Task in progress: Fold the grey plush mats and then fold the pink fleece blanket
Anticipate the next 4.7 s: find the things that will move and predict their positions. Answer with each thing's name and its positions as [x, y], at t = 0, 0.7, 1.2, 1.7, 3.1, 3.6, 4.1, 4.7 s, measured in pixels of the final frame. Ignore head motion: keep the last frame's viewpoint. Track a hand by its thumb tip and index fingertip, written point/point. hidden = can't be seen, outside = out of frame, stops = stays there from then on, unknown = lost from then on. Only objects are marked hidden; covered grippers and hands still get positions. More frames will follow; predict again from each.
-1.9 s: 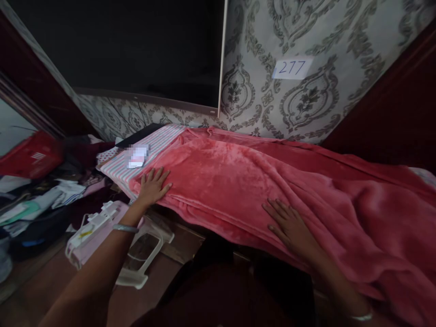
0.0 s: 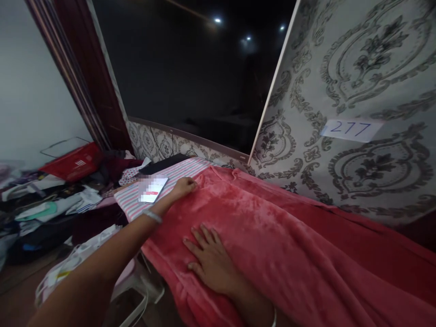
pink fleece blanket: [293, 250] [299, 246] [295, 250] [298, 250] [301, 284] [294, 274] [288, 279] [283, 267]
left hand: [196, 186]/[195, 189] [208, 169]/[206, 171] [199, 179]/[196, 180] [191, 188]/[186, 192] [209, 182]/[212, 176] [249, 212]/[248, 201] [255, 225]/[255, 210] [255, 225]/[255, 210]
right hand: [186, 266]/[183, 241] [188, 261]/[184, 239] [187, 262]/[185, 239] [186, 265]/[184, 239] [189, 254]/[187, 235] [288, 314]/[269, 294] outside outside

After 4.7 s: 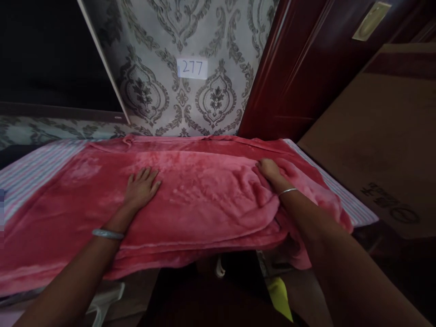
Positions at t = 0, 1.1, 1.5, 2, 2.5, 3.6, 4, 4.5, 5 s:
pink fleece blanket: [187, 195] [182, 185] [186, 185] [187, 211] [189, 206] [186, 202] [188, 204] [194, 208] [194, 207]
right hand: [259, 162]/[257, 162] [328, 190]/[327, 188] [329, 180]/[327, 168] [177, 190]/[157, 171] [275, 244]/[271, 234] [266, 265]/[270, 245] [273, 269]/[273, 250] [290, 272]/[280, 254] [291, 257]/[285, 255]

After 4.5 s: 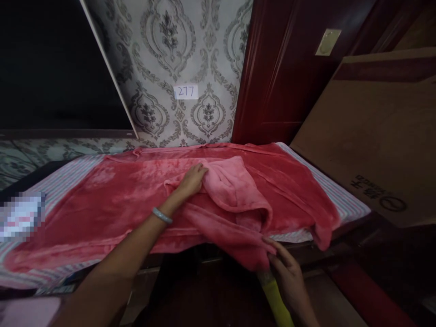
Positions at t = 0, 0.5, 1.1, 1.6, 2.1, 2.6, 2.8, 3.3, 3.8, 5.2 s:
left hand: [199, 180]/[208, 171] [206, 162]/[207, 164] [216, 165]/[222, 155] [228, 169]/[232, 160] [239, 185]/[242, 174] [240, 183]/[243, 174] [241, 188]/[243, 173] [218, 191]/[224, 186] [169, 188]/[170, 180] [248, 185]/[250, 183]
right hand: [267, 251]/[262, 240] [264, 235]/[260, 235] [257, 195]/[249, 192] [264, 204]/[256, 201] [247, 191]/[245, 184] [246, 184]/[242, 178] [247, 184]/[243, 178] [239, 190]/[239, 189] [255, 177]/[258, 173] [258, 185]/[258, 181]

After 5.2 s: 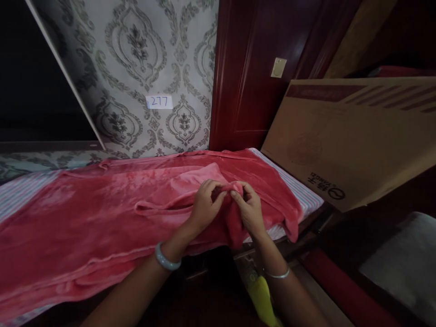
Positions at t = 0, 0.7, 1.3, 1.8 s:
left hand: [223, 192]/[225, 190] [220, 200]/[222, 195] [168, 217]/[171, 205] [162, 211]/[164, 208]

